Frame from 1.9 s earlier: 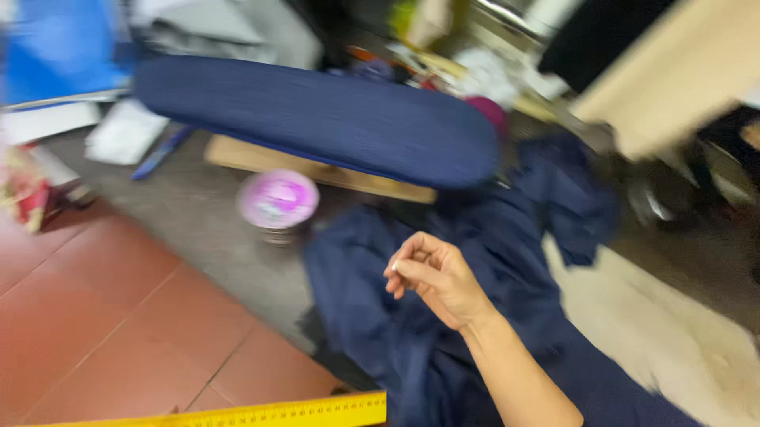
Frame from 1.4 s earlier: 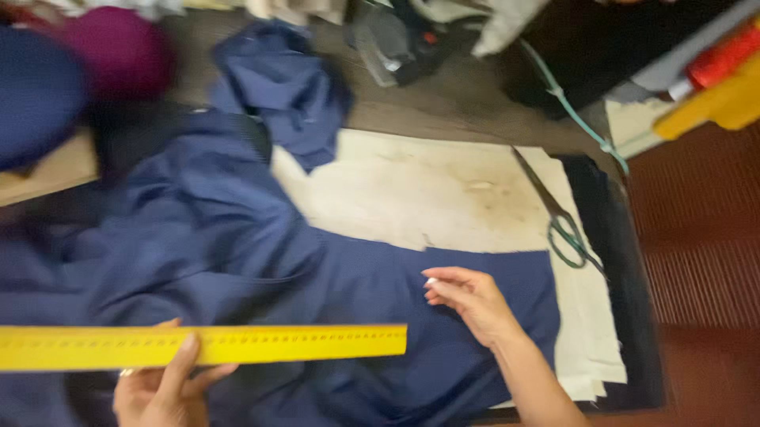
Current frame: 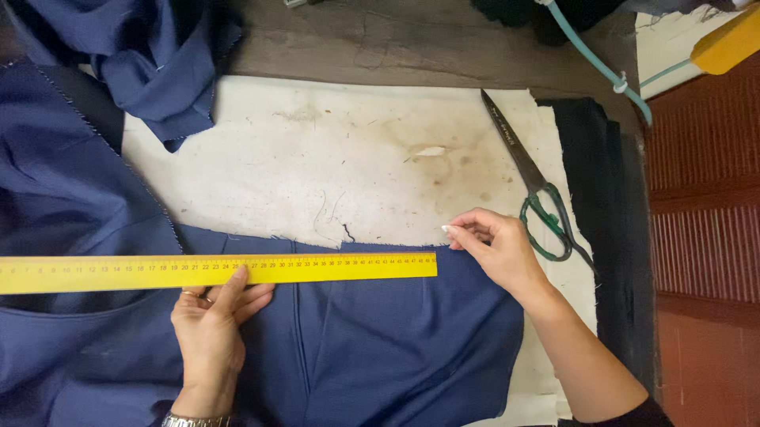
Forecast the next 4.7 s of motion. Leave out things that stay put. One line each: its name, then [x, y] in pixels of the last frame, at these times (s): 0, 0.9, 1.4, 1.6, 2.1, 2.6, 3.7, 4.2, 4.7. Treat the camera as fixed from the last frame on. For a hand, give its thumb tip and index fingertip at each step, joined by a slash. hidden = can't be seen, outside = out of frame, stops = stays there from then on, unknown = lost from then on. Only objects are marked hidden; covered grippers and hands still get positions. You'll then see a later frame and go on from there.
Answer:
yellow ruler: [184, 272] [189, 267] [193, 266] [195, 265] stops
small white tailor's chalk: [446, 229] [446, 227] [445, 224] [437, 232] [434, 240] [441, 229] [418, 246] [415, 248] [401, 247]
right hand: [449, 232]/[449, 231] [450, 232]/[449, 228] [450, 231]/[445, 225] [439, 237]/[438, 234] [439, 243]/[433, 240] [448, 233]/[444, 230] [426, 246]/[430, 248] [421, 246]/[425, 248] [409, 246]/[414, 249]

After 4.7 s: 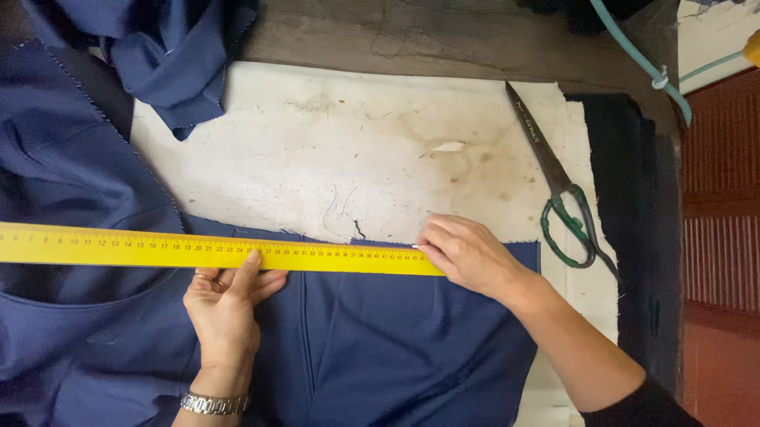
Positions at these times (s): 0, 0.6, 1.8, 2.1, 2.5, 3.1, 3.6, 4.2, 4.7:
yellow ruler: [204, 251] [202, 253] [189, 250] [200, 261] [197, 301] [202, 297] [204, 289] [216, 294] [188, 342]
small white tailor's chalk: [414, 247] [391, 247] [352, 243] [429, 250] [466, 258] [462, 266] [462, 261] [438, 275] hidden
left hand: [256, 256]/[247, 253] [257, 255]/[250, 251] [257, 250]/[246, 254] [255, 264]/[249, 266] [250, 304]/[248, 301] [249, 298]/[246, 295] [241, 288]/[238, 288] [244, 296]/[244, 295] [206, 335]/[211, 331]
right hand: [423, 246]/[428, 249] [397, 245]/[403, 249] [361, 241]/[364, 247] [438, 253]/[439, 254] [472, 263]/[472, 263] [464, 266]/[452, 262] [467, 265]/[461, 261] [442, 280]/[438, 279] [354, 319]/[351, 319]

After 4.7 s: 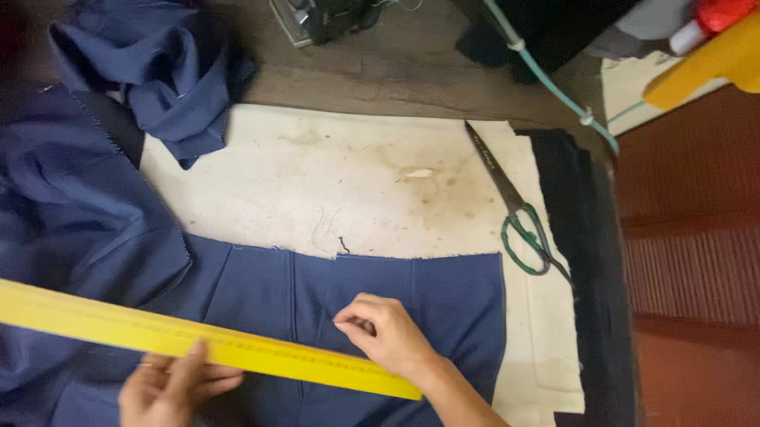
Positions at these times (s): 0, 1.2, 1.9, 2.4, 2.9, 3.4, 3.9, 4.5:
yellow ruler: [190, 342] [181, 376] stops
green-handled scissors: [517, 205] [525, 195] [515, 236] [482, 264] [474, 267] [471, 272] [471, 272] [461, 262]
left hand: [200, 346]/[204, 343] [475, 287]/[439, 284] [444, 296]/[445, 298] [448, 296]/[446, 300] [447, 291]/[444, 295] [447, 288]/[445, 294] [447, 289]/[445, 292] [453, 293]/[449, 296]
right hand: [340, 324]/[337, 324] [547, 233]/[533, 188] [520, 248]/[527, 248] [492, 271]/[486, 274] [492, 275]/[483, 277] [489, 279]/[468, 283] [481, 279]/[472, 287] [466, 268]/[478, 273]

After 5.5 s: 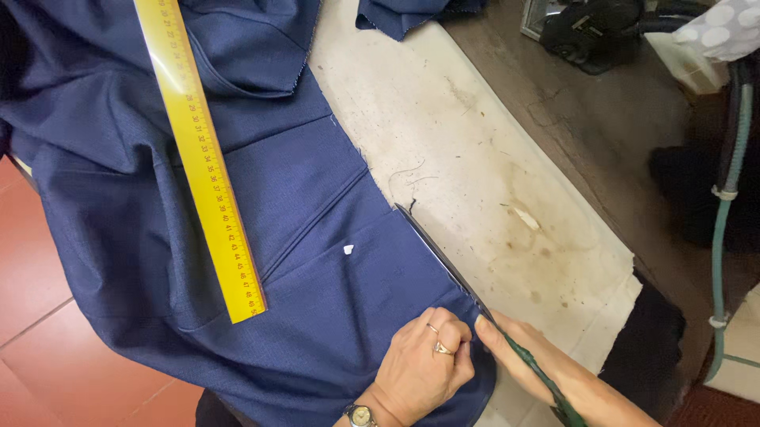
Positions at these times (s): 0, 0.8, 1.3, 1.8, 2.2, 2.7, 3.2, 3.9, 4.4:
green-handled scissors: [486, 313] [481, 312] [496, 295] [578, 276] [569, 280] [565, 279] [561, 280] [555, 279] [553, 275]
left hand: [463, 338]/[458, 340] [463, 337]/[457, 338] [467, 344]/[461, 340] [422, 188]/[389, 171] [418, 201]/[407, 198] [435, 218]/[411, 203] [418, 193]/[397, 176] [415, 205]/[416, 207] [508, 117]/[504, 113]
right hand: [476, 321]/[485, 347] [479, 332]/[471, 324] [487, 305]/[504, 326] [552, 295]/[580, 286] [544, 298]/[576, 283] [542, 297]/[574, 282] [540, 295]/[571, 281] [536, 294]/[565, 280] [531, 289]/[563, 278]

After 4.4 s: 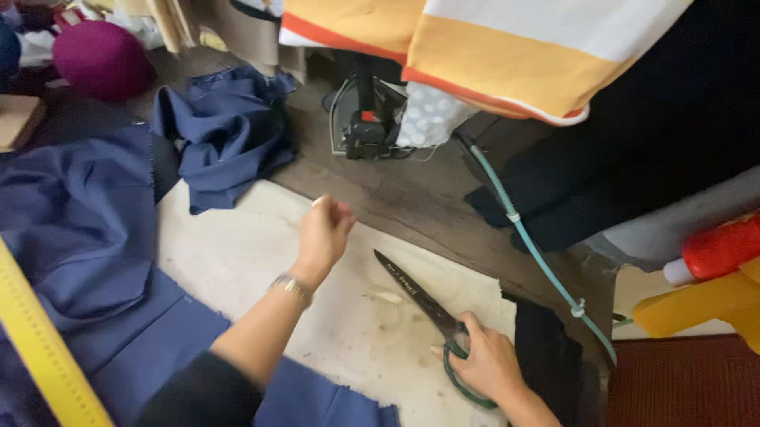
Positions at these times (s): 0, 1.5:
left hand: [349, 220]/[342, 220] [92, 414]/[96, 409]
right hand: [434, 350]/[458, 325] [454, 350]/[468, 312]

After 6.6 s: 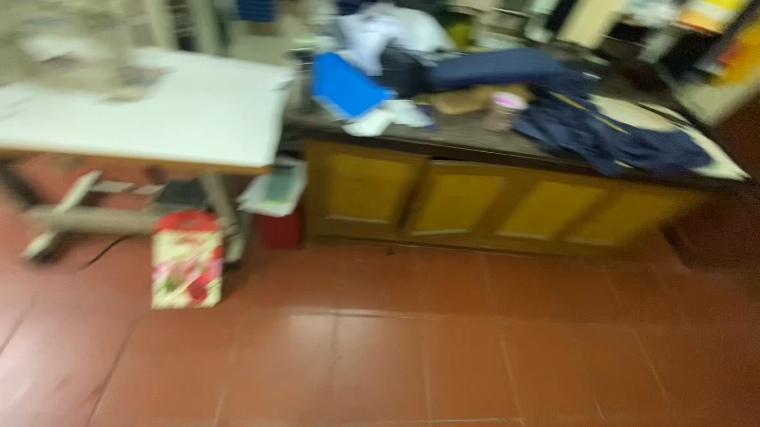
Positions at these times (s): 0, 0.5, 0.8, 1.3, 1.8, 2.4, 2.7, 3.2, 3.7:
yellow ruler: [615, 121] [615, 121] [615, 121] [615, 121] [615, 121] [615, 121] [615, 121] [607, 118] [652, 108]
small white tailor's chalk: hidden hidden [656, 134] [656, 134] [644, 149] [643, 147] [618, 130] hidden hidden

